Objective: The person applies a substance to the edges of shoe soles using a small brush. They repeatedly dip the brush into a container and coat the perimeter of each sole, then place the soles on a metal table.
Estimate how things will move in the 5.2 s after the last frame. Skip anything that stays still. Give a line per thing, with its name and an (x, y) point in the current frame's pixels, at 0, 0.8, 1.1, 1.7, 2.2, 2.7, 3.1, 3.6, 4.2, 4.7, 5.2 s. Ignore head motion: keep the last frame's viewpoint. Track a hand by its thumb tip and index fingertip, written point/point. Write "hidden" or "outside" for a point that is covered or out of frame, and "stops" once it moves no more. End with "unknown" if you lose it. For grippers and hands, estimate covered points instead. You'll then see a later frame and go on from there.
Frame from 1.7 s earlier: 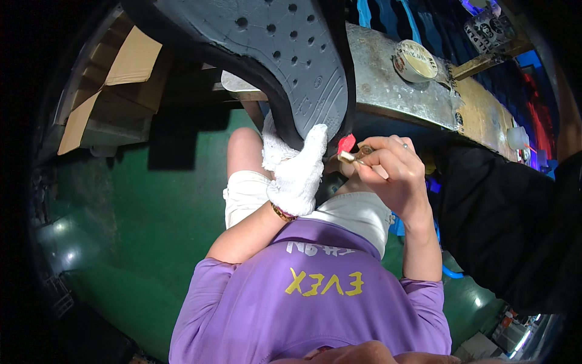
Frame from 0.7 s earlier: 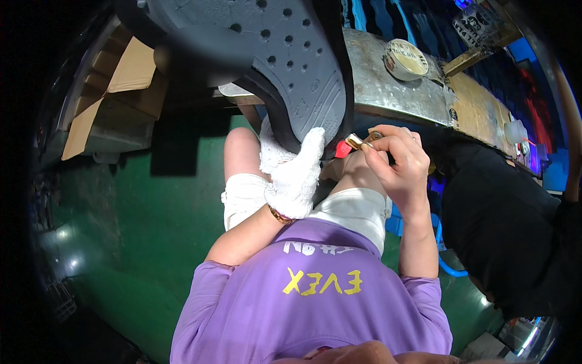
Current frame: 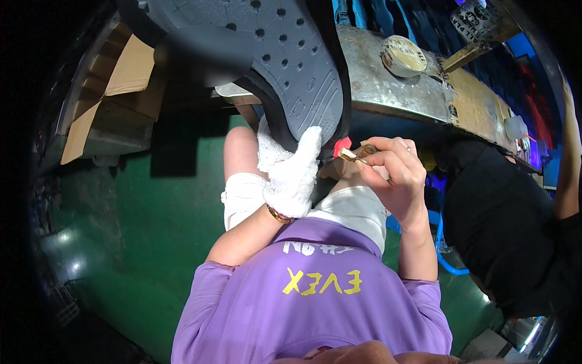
small glue brush: (357, 157) (361, 153) (358, 172) (335, 174) (336, 171) (337, 168) (333, 167) (331, 167) (339, 165) (329, 160) (338, 159)
gray and black shoe sole with red tab: (271, 50) (276, 52) (268, 42) (232, 18) (426, 147) (470, 95) stops
gray and black shoe sole with red tab: hidden hidden hidden (271, 18) (271, 18) (271, 18) (253, 27) (197, 39) (247, 41) (264, 50) (265, 54)
left hand: (317, 133)/(327, 119) (322, 134)/(307, 109) (303, 106)/(284, 82) (211, 29)/(228, 21) (413, 174)/(412, 160) (399, 83)/(410, 57) (235, 44)/(217, 51) (189, 85)/(186, 76) (275, 130)/(224, 108) (282, 146)/(236, 117) (283, 142)/(237, 116)
right hand: (362, 163)/(372, 163) (365, 159)/(372, 159) (365, 175)/(376, 175) (340, 172)/(343, 175) (358, 152)/(354, 150) (341, 163)/(343, 164) (337, 162)/(339, 163) (335, 163)/(337, 165) (342, 171)/(353, 171) (331, 169)/(338, 170) (340, 168)/(348, 167)

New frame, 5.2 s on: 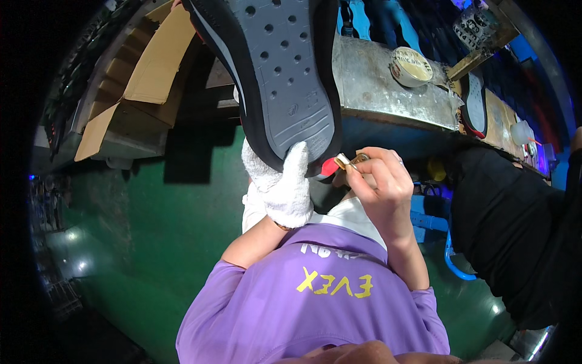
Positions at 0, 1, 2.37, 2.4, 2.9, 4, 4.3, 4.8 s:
small glue brush: (350, 164) (351, 170) (348, 177) (348, 177) (345, 178) (339, 190) (341, 187) (355, 178)
gray and black shoe sole with red tab: (282, 66) (289, 69) (284, 72) (284, 72) (305, 77) (299, 71) stops
left hand: (300, 147)/(256, 123) (305, 155)/(261, 129) (302, 153)/(265, 127) (303, 153)/(265, 126) (307, 160)/(267, 130) (305, 153)/(267, 128) stops
right hand: (352, 173)/(360, 171) (354, 177)/(362, 180) (347, 185)/(361, 183) (349, 184)/(363, 183) (345, 186)/(357, 183) (338, 202)/(348, 198) (342, 193)/(356, 192) (355, 185)/(370, 183)

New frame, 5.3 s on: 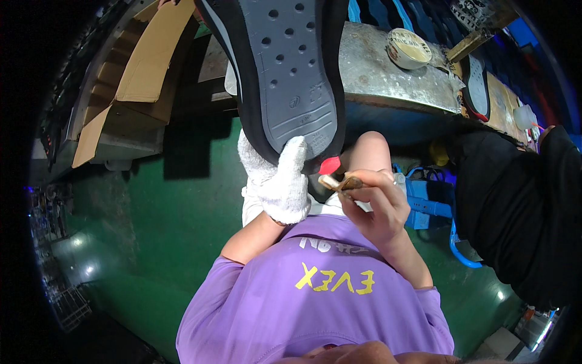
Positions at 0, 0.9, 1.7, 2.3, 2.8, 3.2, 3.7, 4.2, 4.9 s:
small glue brush: (339, 186) (340, 185) (351, 178) (352, 180) (342, 193) (371, 169) hidden hidden (347, 166)
gray and black shoe sole with red tab: (286, 55) (301, 57) (291, 57) (289, 56) (294, 54) (299, 53) (449, 136) (469, 113) (474, 82)
left hand: (299, 141)/(255, 114) (306, 151)/(263, 119) (303, 150)/(260, 118) (295, 151)/(261, 119) (304, 150)/(268, 117) (302, 147)/(264, 115) (416, 149)/(415, 125) (452, 131)/(448, 114) (475, 103)/(453, 88)
right hand: (340, 194)/(349, 194) (341, 199)/(351, 199) (349, 189)/(362, 189) (350, 189)/(362, 190) (345, 203)/(355, 201) (372, 177)/(381, 179) (355, 166)/(363, 154) (348, 165)/(354, 153) (352, 164)/(354, 165)

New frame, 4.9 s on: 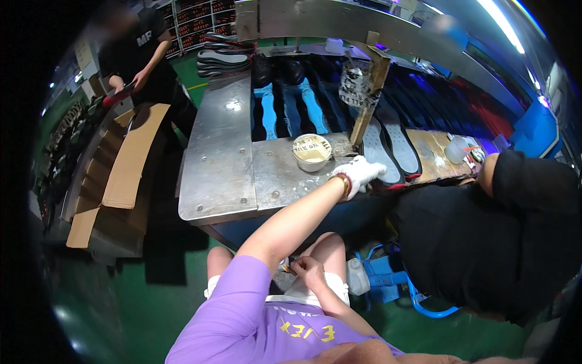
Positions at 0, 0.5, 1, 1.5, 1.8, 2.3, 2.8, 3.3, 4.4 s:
small glue brush: (290, 267) (291, 269) (290, 269) (280, 269) (282, 270) (286, 268) (291, 261) (311, 179) (319, 151)
gray and black shoe sole with red tab: (380, 153) (369, 163) stops
gray and black shoe sole with red tab: hidden hidden hidden hidden (203, 61) (203, 61) (235, 119) (234, 162) (238, 198)
gray and black shoe sole with red tab: hidden hidden hidden (88, 125) (88, 125) (88, 125) (169, 142) (169, 155) (181, 156)
left hand: (385, 173)/(367, 167) (241, 250)/(243, 253) (268, 261)/(268, 262) (266, 262)/(267, 260) (267, 261)/(267, 259) (263, 258)/(263, 256) (244, 157)/(238, 140) (219, 213)/(221, 203) (219, 220)/(229, 214)
right hand: (294, 264)/(297, 264) (292, 260)/(297, 262) (288, 263)/(293, 264) (281, 266)/(286, 265) (283, 265)/(287, 264) (288, 264)/(290, 263) (295, 257)/(297, 260) (316, 180)/(321, 179) (323, 154)/(325, 150)

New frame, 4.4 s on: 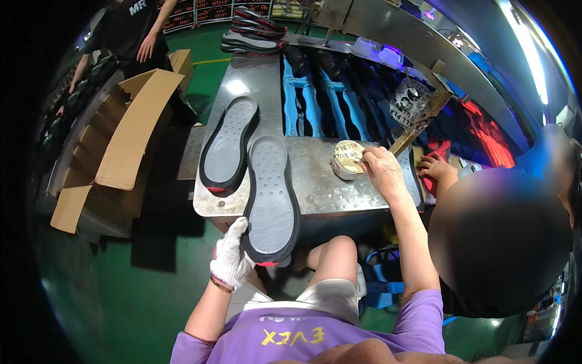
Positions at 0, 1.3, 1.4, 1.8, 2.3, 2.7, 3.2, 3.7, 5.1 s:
small glue brush: (360, 161) (293, 268) (293, 268) (296, 261) (301, 256) (307, 254) (297, 268) (303, 277) (308, 270)
gray and black shoe sole with red tab: (271, 198) (190, 186) (191, 185) (197, 190) (199, 186) (203, 184) (210, 181) (207, 181) (212, 183)
left hand: (246, 220)/(256, 213) (258, 259)/(233, 242) (258, 260)/(230, 243) (265, 265)/(236, 247) (261, 257)/(238, 241) (264, 257)/(239, 240) (264, 260)/(239, 241) (270, 260)/(246, 238) (267, 264)/(244, 243)
right hand: (363, 165)/(366, 162) (299, 270)/(307, 270) (297, 270)/(305, 271) (299, 265)/(306, 265) (304, 257)/(313, 259) (311, 255)/(318, 257) (302, 272)/(306, 274) (306, 279)/(315, 280) (312, 274)/(321, 275)

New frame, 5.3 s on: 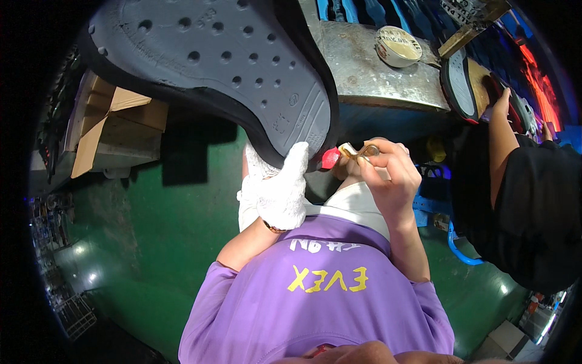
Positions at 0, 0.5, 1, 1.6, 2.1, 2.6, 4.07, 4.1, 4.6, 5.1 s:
small glue brush: (357, 154) (343, 175) (353, 160) (342, 178) (360, 161) (342, 183) (369, 173) (368, 173) (353, 170) (354, 166)
gray and black shoe sole with red tab: (233, 59) (236, 55) (243, 51) (251, 52) (247, 53) (247, 50) (388, 89) (401, 97) (487, 99) (502, 90)
left hand: (298, 146)/(272, 122) (301, 147)/(271, 122) (306, 149)/(275, 121) (306, 148)/(273, 122) (300, 149)/(276, 125) (304, 146)/(275, 120) (349, 139)/(351, 118) (354, 140)/(357, 120) (466, 107)/(457, 108) (425, 79)/(436, 68)
right hand: (360, 159)/(370, 163) (344, 185)/(357, 180) (355, 169)/(366, 171) (344, 187)/(355, 182) (360, 168)/(371, 170) (347, 192)/(356, 188) (362, 168)/(363, 170) (363, 167)/(364, 168) (359, 166)/(360, 168) (357, 162)/(358, 164)

